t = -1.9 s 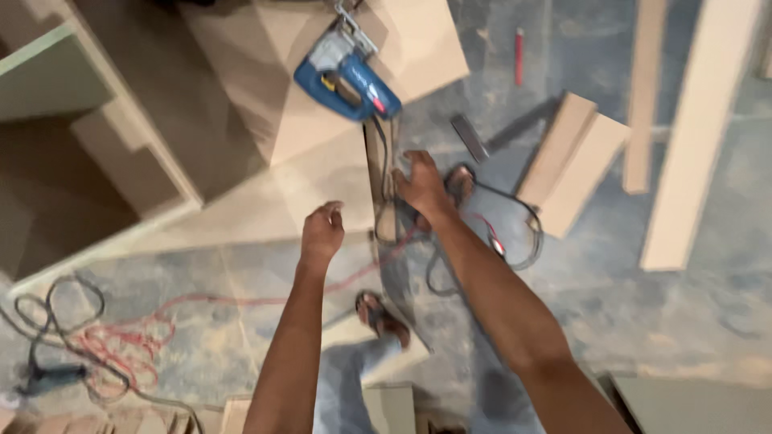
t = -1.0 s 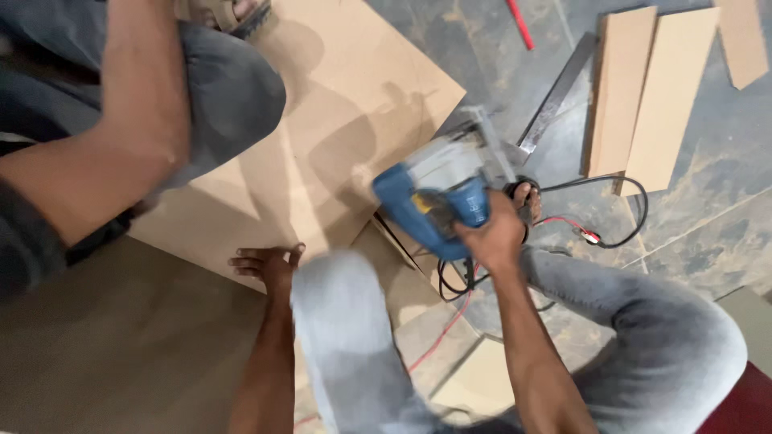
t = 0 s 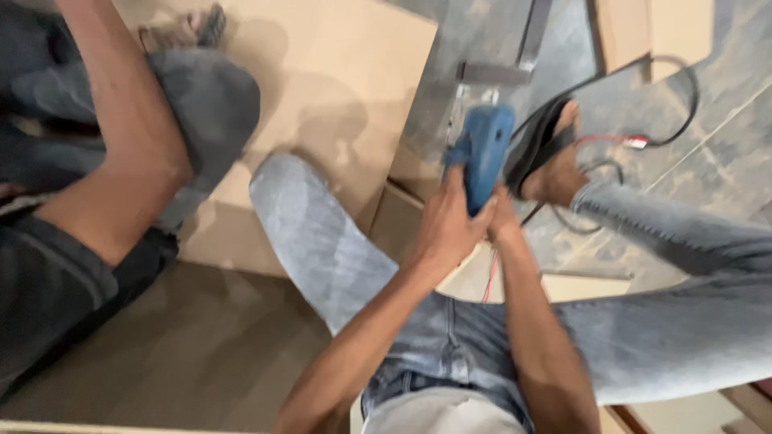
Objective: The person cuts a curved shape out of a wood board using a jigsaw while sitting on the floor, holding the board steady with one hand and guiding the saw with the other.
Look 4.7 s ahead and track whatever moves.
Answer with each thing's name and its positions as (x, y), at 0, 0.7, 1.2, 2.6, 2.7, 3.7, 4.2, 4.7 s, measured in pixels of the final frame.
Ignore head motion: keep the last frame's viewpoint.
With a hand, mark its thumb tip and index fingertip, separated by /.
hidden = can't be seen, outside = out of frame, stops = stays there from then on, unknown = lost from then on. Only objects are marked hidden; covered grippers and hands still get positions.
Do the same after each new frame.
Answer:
blue and grey corded jigsaw: (480, 142) (438, 154) (390, 166) (377, 168) stops
left hand: (499, 200)/(467, 167) (390, 176)/(393, 157) (358, 133)/(359, 105) (352, 136)/(349, 104) stops
right hand: (478, 191)/(474, 177) (430, 166)/(434, 165) (375, 175)/(381, 175) (363, 177)/(373, 174) (363, 178)/(374, 172) (361, 174)/(370, 171) (362, 170)/(371, 162) (364, 178)/(371, 171)

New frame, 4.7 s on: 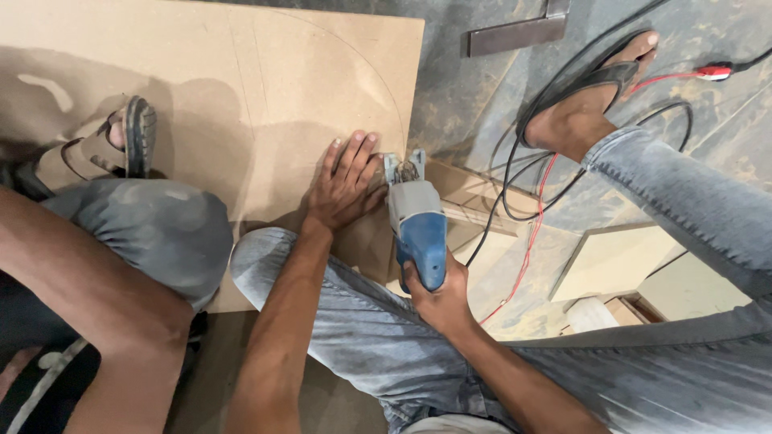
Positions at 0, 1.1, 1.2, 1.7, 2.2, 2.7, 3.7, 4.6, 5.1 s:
blue and grey corded jigsaw: (419, 223) (419, 220) (419, 219) (420, 218) (420, 214) (420, 213) (417, 210) stops
right hand: (408, 263)/(414, 251) (408, 261)/(416, 252) (408, 261)/(416, 252) (408, 259)/(418, 251) (408, 257)/(417, 249) (407, 255)/(417, 248) (405, 252)/(415, 246) stops

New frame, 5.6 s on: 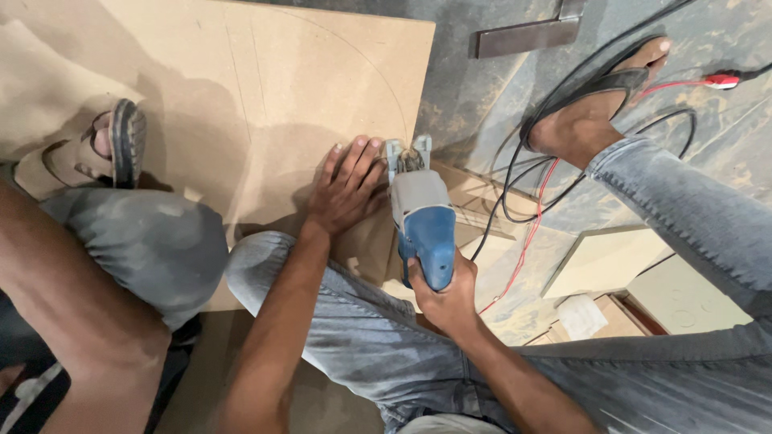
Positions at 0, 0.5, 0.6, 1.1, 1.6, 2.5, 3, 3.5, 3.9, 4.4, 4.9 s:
blue and grey corded jigsaw: (425, 217) (424, 217) (424, 216) (422, 213) (420, 212) (419, 208) (414, 204) (414, 198) (412, 196) (409, 195) (407, 192)
left hand: (387, 190)/(381, 160) (387, 192)/(381, 160) (387, 191)/(379, 160) (385, 189)/(380, 156) (386, 188)/(379, 157) (381, 188)/(376, 156) (376, 187)/(371, 152) (377, 185)/(369, 149) (376, 184)/(368, 147) stops
right hand: (411, 262)/(422, 254) (412, 260)/(422, 253) (412, 260)/(421, 254) (411, 257)/(420, 252) (411, 255)/(418, 248) (408, 253)/(414, 242) (404, 250)/(410, 238) (402, 244)/(408, 233) (400, 243)/(406, 234) (398, 241)/(404, 232) (396, 239)/(404, 224)

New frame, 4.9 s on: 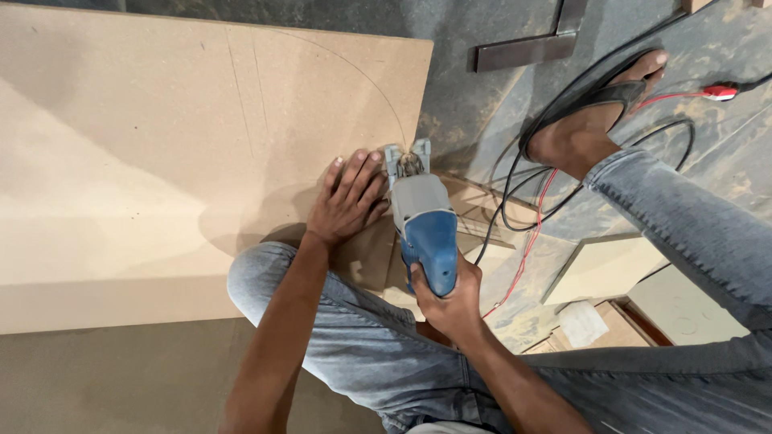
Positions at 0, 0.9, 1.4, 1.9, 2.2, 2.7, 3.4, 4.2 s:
blue and grey corded jigsaw: (426, 221) (424, 218) (423, 218) (422, 216) (422, 215) (421, 215) (417, 209) (413, 207)
left hand: (386, 201)/(382, 170) (386, 202)/(381, 170) (384, 201)/(381, 169) (383, 202)/(380, 164) (383, 202)/(380, 163) (361, 179)/(332, 148) (331, 178)/(289, 159) (327, 175)/(288, 156)
right hand: (415, 267)/(423, 252) (412, 264)/(420, 251) (411, 263)/(417, 253) (410, 262)/(417, 249) (409, 261)/(416, 249) (410, 260)/(419, 251) (406, 256)/(415, 247) (402, 254)/(411, 244)

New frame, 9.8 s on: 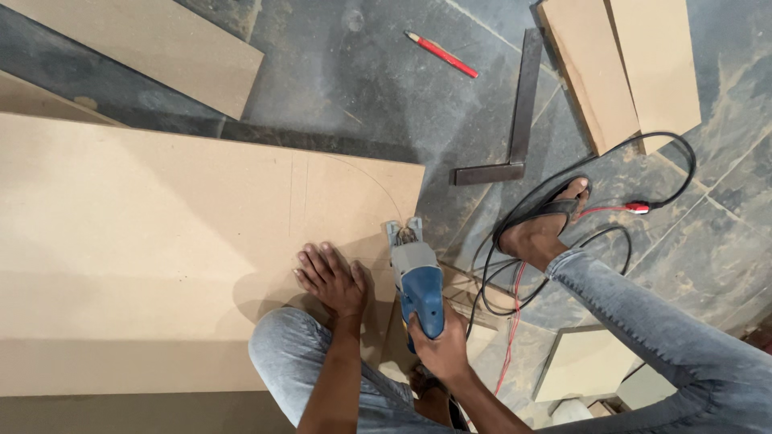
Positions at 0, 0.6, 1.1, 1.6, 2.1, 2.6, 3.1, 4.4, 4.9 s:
right hand: (414, 315)/(420, 304) (415, 314)/(421, 301) (415, 311)/(422, 300) (415, 308)/(422, 297) (418, 307)/(423, 295) (421, 307)/(426, 297) (419, 305)/(422, 292) (419, 304)/(423, 292) (423, 302)/(427, 285)

